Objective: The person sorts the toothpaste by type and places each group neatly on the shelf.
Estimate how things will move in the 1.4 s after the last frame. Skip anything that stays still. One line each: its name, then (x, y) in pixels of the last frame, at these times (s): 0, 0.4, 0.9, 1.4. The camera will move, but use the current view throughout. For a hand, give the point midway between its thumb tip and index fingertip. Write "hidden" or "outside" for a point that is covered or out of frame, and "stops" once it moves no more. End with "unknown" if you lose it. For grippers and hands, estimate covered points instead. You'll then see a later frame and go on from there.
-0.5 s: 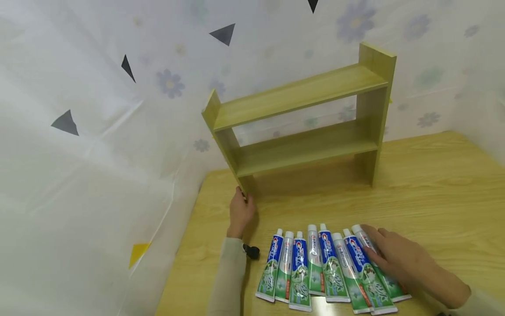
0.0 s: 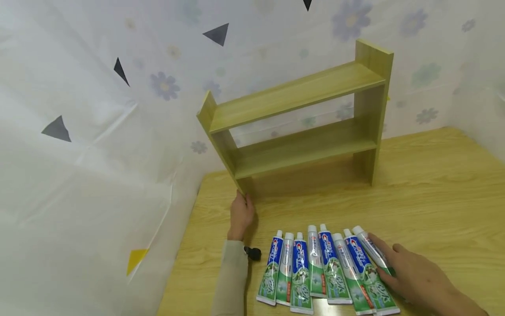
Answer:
silver and green toothpaste tube: (379, 258) (379, 254) (364, 179) (345, 80)
right hand: (377, 254) (376, 252) (362, 178) (343, 79)

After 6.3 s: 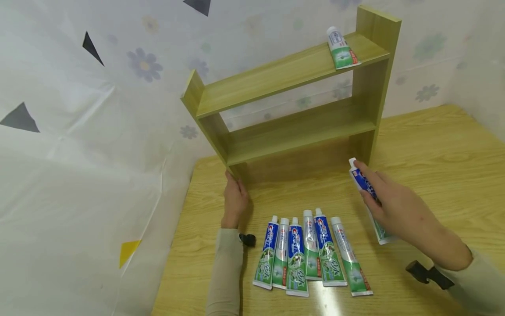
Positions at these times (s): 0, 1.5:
blue and green toothpaste tube: (370, 198) (359, 142)
right hand: (361, 178) (351, 129)

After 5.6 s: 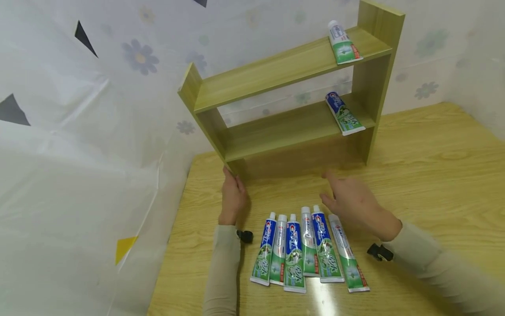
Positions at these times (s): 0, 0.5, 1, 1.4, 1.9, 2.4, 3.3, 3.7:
silver and green toothpaste tube: (346, 254) (346, 254) (348, 253) (348, 253) (347, 247) (346, 242) (340, 207) (323, 155)
right hand: (324, 187) (329, 218) (332, 223) (331, 223) (330, 216) (332, 215) (329, 186) (316, 138)

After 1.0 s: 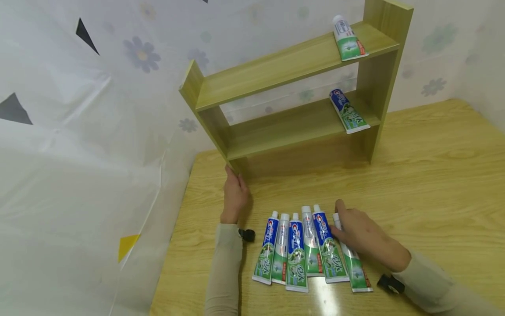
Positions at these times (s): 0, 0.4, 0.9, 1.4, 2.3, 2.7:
silver and green toothpaste tube: (351, 254) (351, 254) (350, 247) (350, 243) (344, 207) (327, 155)
right hand: (335, 222) (334, 223) (333, 216) (336, 215) (333, 186) (319, 137)

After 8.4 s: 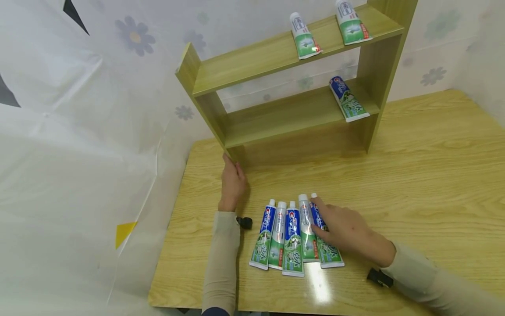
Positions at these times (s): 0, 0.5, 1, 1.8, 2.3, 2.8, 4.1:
blue and green toothpaste tube: (323, 231) (326, 236) (326, 237) (324, 227) (325, 205) (321, 181) (313, 116)
right hand: (313, 214) (315, 220) (315, 216) (313, 208) (314, 186) (312, 162) (306, 98)

